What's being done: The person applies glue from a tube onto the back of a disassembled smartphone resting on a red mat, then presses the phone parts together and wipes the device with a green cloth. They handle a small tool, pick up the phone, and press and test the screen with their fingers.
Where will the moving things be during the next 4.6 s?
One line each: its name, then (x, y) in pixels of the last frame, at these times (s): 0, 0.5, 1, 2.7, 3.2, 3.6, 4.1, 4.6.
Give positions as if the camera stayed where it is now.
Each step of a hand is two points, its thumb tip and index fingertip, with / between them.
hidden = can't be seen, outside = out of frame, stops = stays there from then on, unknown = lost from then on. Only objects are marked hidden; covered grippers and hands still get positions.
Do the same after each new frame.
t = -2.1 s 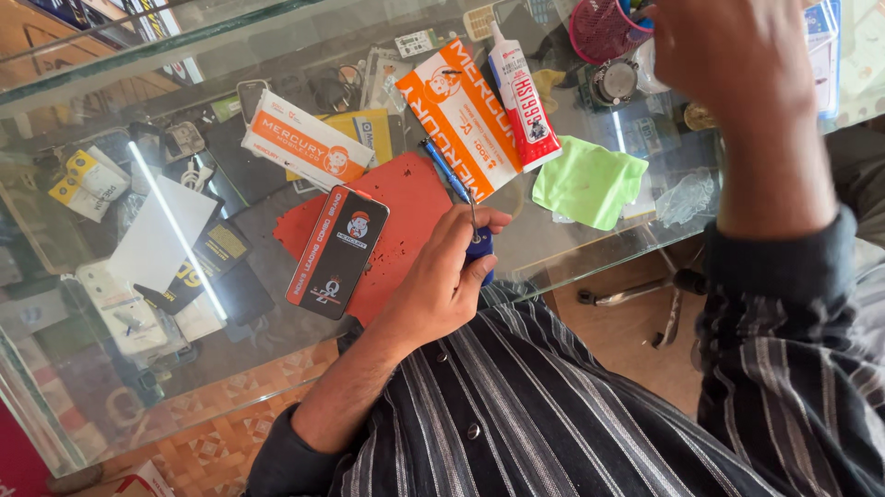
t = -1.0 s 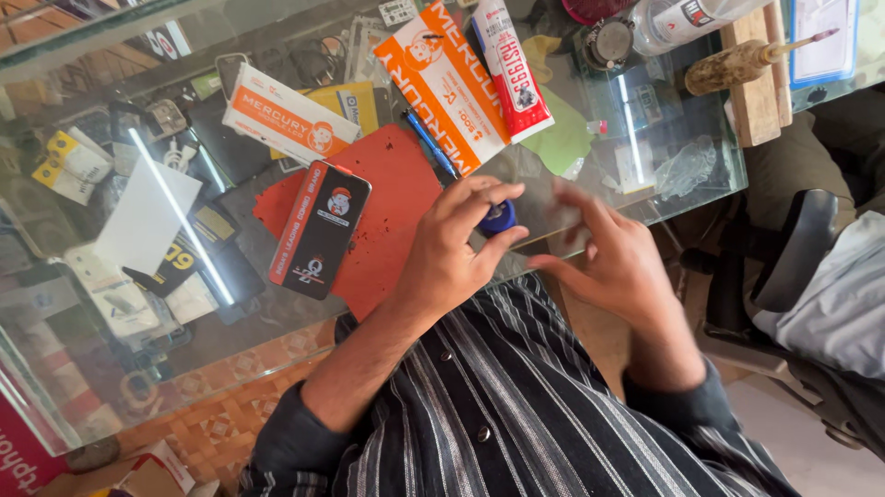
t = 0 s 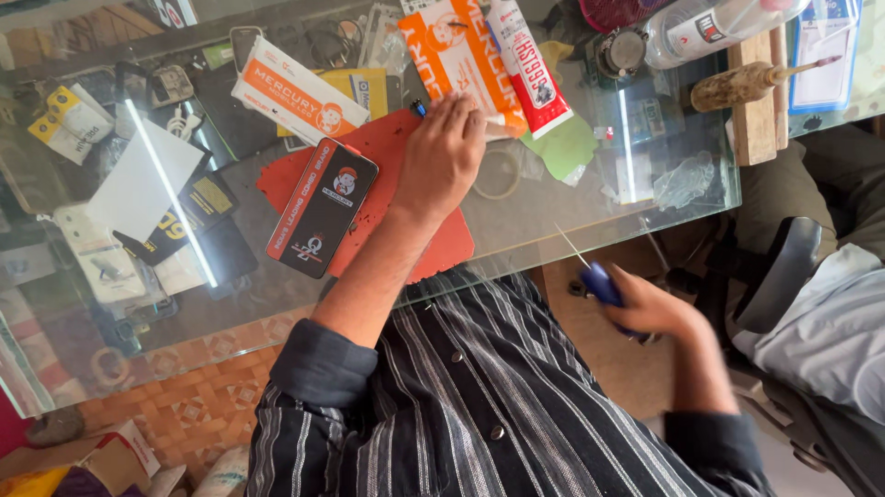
orange Mercury packet: (460, 64) (452, 75) (217, 159) (187, 355) (220, 252) (213, 241) (194, 234) (194, 234)
small blue screwdriver: (419, 109) (419, 109) (419, 109) (386, 119) hidden hidden hidden hidden
left hand: (476, 125)/(476, 102) (441, 138)/(437, 112) (213, 278)/(198, 242) (191, 403)/(186, 390) (214, 304)/(203, 282) (267, 294)/(223, 264) (296, 371)/(293, 366) (324, 226)/(244, 184)
right hand: (582, 307)/(584, 269) (428, 223)/(421, 173) (516, 315)/(500, 287) (387, 124)/(382, 96) unknown

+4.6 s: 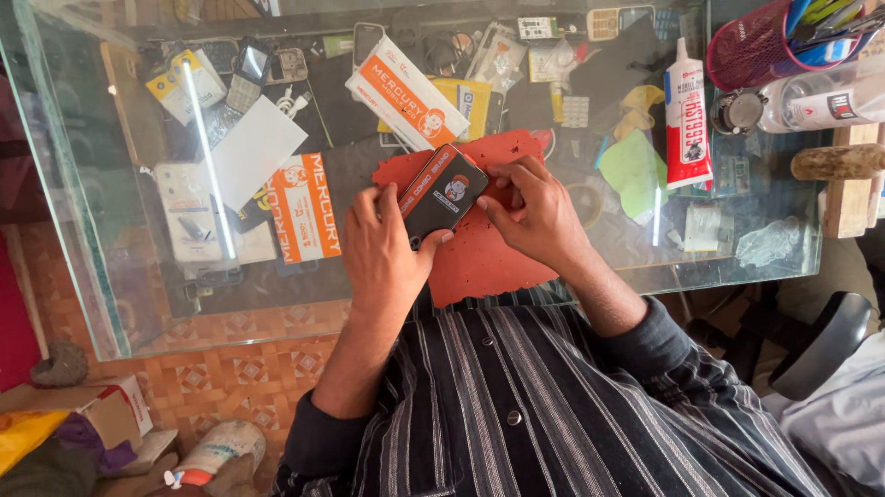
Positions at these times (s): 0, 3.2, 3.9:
smartphone with printed screen film: (433, 197) (566, 248) outside
left hand: (450, 235)/(391, 184) (576, 284)/(598, 250) outside
right hand: (485, 204)/(491, 170) outside outside

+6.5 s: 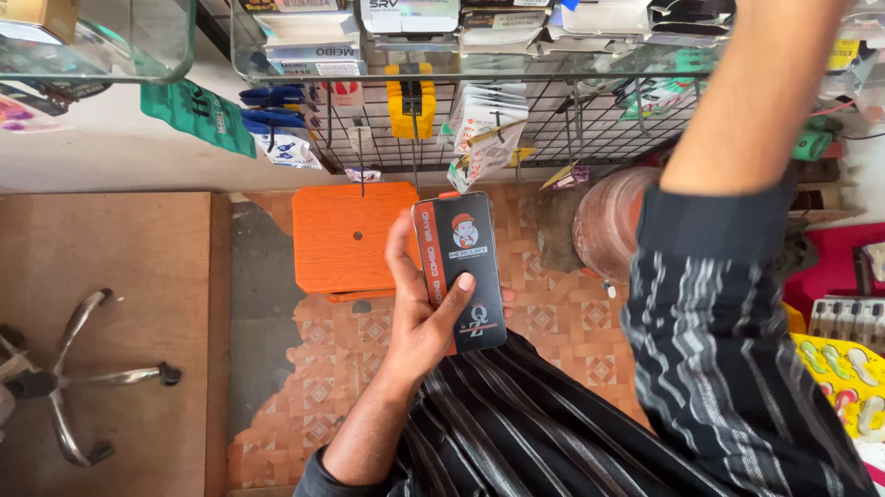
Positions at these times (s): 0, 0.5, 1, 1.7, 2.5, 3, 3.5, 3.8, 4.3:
smartphone with printed screen film: (460, 273) (496, 321) (450, 309) outside outside outside outside outside outside
screen protector with gorilla print: hidden hidden (546, 156) outside outside outside outside outside outside
white paper sleeve: hidden (551, 241) (511, 242) (336, 445) outside outside outside outside outside
left hand: (466, 279)/(429, 221) (519, 351)/(526, 320) (472, 323)/(473, 305) outside outside outside outside outside outside

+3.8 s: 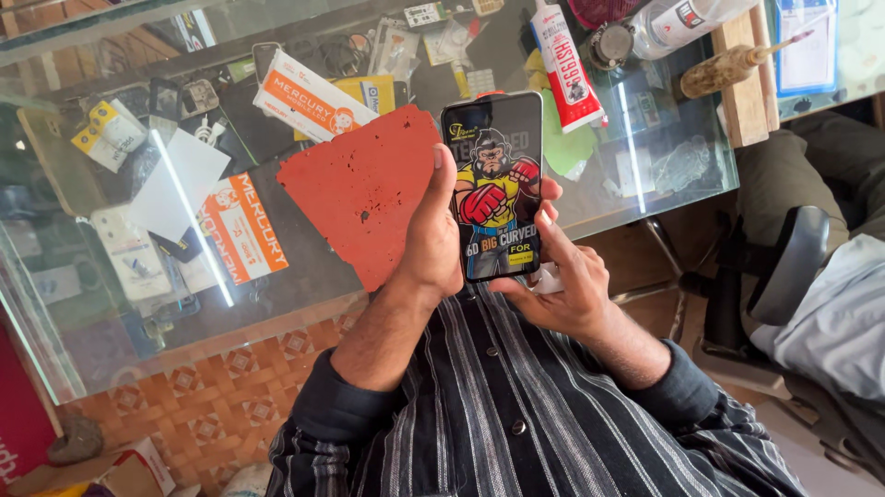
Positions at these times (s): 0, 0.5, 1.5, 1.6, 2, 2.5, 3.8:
smartphone with printed screen film: (494, 185) (432, 191) (324, 228) (320, 228) (285, 217) (335, 191) (370, 179)
screen protector with gorilla print: (494, 188) (446, 188) (365, 215) (359, 215) (318, 211) (379, 199) (468, 85)
white paper sleeve: (546, 279) (508, 289) (436, 320) (431, 320) (472, 288) (490, 184) (440, 53)
left hand: (430, 146)/(531, 162) (381, 147)/(482, 160) (298, 185)/(401, 200) (293, 184)/(397, 201) (262, 171)/(356, 164) (387, 193)/(402, 182) (351, 184)/(365, 176)
right hand: (489, 284)/(540, 214) (465, 281)/(506, 218) (431, 291)/(439, 238) (426, 292)/(436, 239) (512, 270)/(517, 254) (479, 143)/(503, 95) (475, 58)/(466, 22)

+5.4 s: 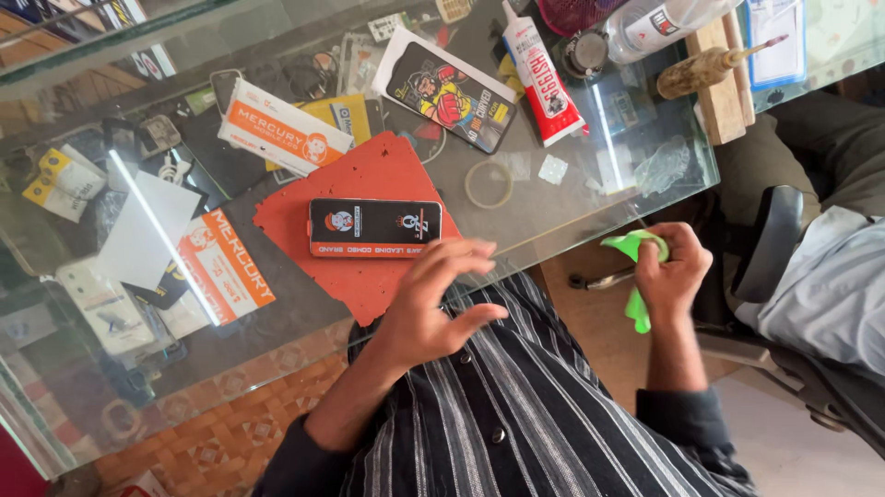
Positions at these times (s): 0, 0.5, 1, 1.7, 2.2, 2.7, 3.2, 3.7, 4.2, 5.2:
green cloth: (637, 269) (505, 219) (272, 223) (243, 206) (239, 220) (241, 216) (241, 213) (240, 212) (242, 213) (250, 215)
smartphone with printed screen film: (375, 229) (375, 229) (375, 229) (375, 229) (375, 229) (365, 209) (364, 207) (364, 207) (364, 210) (372, 219)
clear plastic spray bottle: (664, 19) (662, 17) (698, 83) (513, 188) (308, 53) (277, 71) stops
left hand: (499, 313)/(484, 262) (466, 202)/(481, 197) (268, 233)/(235, 211) (339, 243)/(243, 176) (345, 253)/(297, 208) (341, 245)/(304, 209) (342, 244)/(307, 206) (343, 244)/(307, 207) (343, 244)/(307, 207) (344, 253)/(311, 228)
right hand: (642, 229)/(639, 218) outside (751, 44)/(780, 18) (465, 204)/(546, 157) (275, 93)/outside (383, 250)/(376, 175) (387, 256)/(375, 172) (392, 249)/(371, 174) (393, 258)/(379, 171) (398, 255)/(396, 189)

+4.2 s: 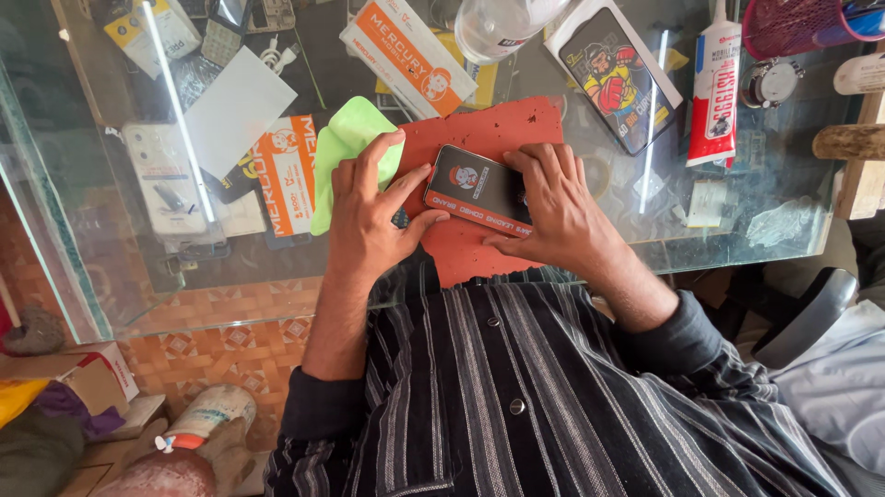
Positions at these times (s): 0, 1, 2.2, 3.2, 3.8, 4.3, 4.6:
green cloth: (351, 149) (356, 153) (377, 179) (500, 175) (505, 206) (498, 212) (508, 227)
smartphone with printed screen film: (488, 192) (490, 202) (494, 197) (474, 213) (478, 260) (473, 270) (467, 274)
left hand: (447, 216)/(425, 167) (441, 224)/(420, 189) (449, 234)/(414, 167) (422, 202)/(459, 175) (461, 247)/(445, 222) (428, 262)/(433, 223) (431, 272)/(436, 233)
right hand: (489, 244)/(512, 155) (492, 242)/(521, 179) (495, 236)/(526, 159) (472, 261)/(526, 191) (501, 285)/(511, 259) (496, 306)/(503, 271) (503, 314)/(499, 284)

